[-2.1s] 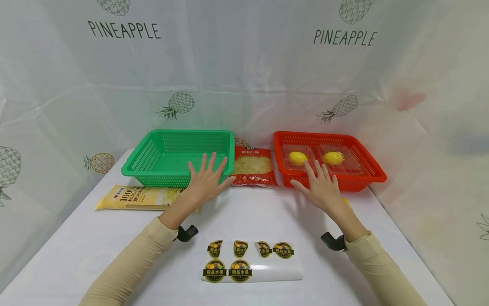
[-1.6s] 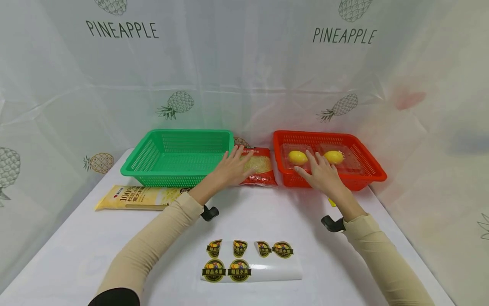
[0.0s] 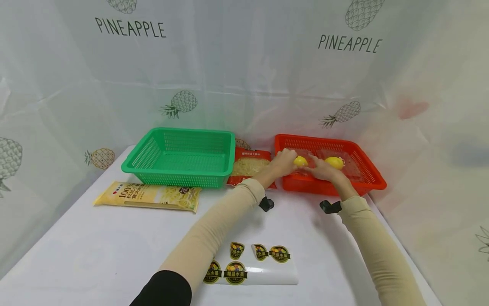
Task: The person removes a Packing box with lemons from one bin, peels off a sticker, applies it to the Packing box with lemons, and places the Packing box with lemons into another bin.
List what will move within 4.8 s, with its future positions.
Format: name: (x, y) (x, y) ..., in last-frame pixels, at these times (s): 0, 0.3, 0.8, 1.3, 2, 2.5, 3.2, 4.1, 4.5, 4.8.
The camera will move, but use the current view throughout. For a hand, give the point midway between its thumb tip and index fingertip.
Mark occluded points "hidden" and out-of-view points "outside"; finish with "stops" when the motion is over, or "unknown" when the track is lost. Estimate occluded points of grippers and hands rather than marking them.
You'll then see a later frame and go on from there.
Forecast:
clear plastic box with lemon: (300, 162) (301, 162) (301, 160) (302, 161) (308, 161) (308, 154) (296, 153) (276, 167) (266, 175) (262, 180)
left hand: (301, 164) (304, 170) (306, 171) (309, 167) (308, 157) (299, 146) (287, 145) (260, 161) (249, 169) (242, 176)
right hand: (307, 161) (307, 161) (309, 162) (311, 161) (319, 155) (320, 148) (316, 142) (300, 145) (291, 153) (287, 160)

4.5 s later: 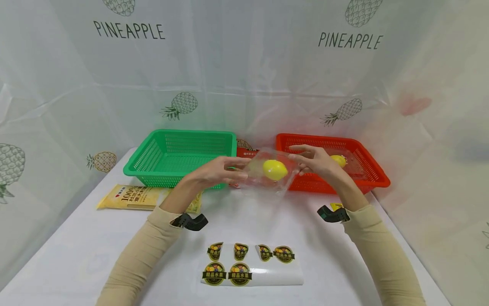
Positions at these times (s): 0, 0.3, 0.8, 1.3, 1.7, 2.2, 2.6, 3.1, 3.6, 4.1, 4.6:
clear plastic box with lemon: (268, 175) (264, 180) (258, 187) (256, 195) (253, 197) (254, 197) (256, 202) stops
left hand: (250, 170) (244, 177) (232, 180) (227, 182) (225, 183) (226, 182) (231, 188) stops
right hand: (292, 153) (289, 160) (287, 172) (286, 182) (283, 188) (282, 192) (285, 198) (282, 201) (281, 199) (283, 200) (273, 218)

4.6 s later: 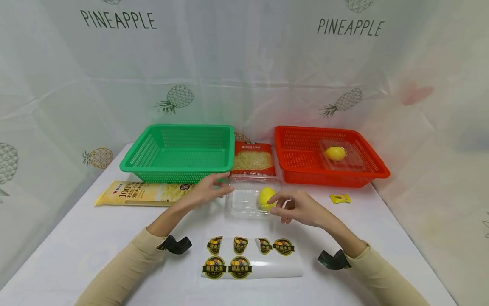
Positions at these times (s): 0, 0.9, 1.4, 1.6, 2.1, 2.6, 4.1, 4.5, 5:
round black and gold sticker: (264, 246) (264, 246) (264, 248) (264, 248) (265, 251) (266, 252) (267, 220) (265, 207) (262, 201)
left hand: (232, 182) (241, 248) (244, 258) (243, 259) (243, 262) (243, 263) (249, 250) (255, 225) (258, 200)
right hand: (273, 213) (264, 245) (263, 247) (263, 248) (259, 249) (261, 249) (267, 218) (267, 207) (261, 201)

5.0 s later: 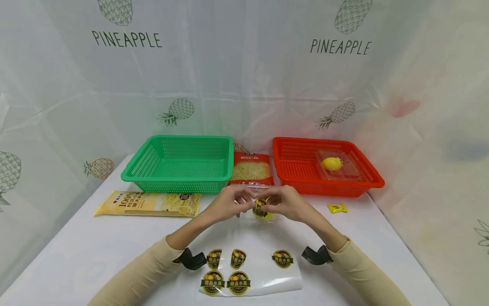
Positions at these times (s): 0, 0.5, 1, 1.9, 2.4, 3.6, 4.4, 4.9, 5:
round black and gold sticker: (261, 207) (257, 200) (255, 195) (256, 193) (255, 194) stops
left hand: (256, 206) (252, 197) stops
right hand: (260, 207) (263, 201) (264, 198) (264, 195) (263, 196) stops

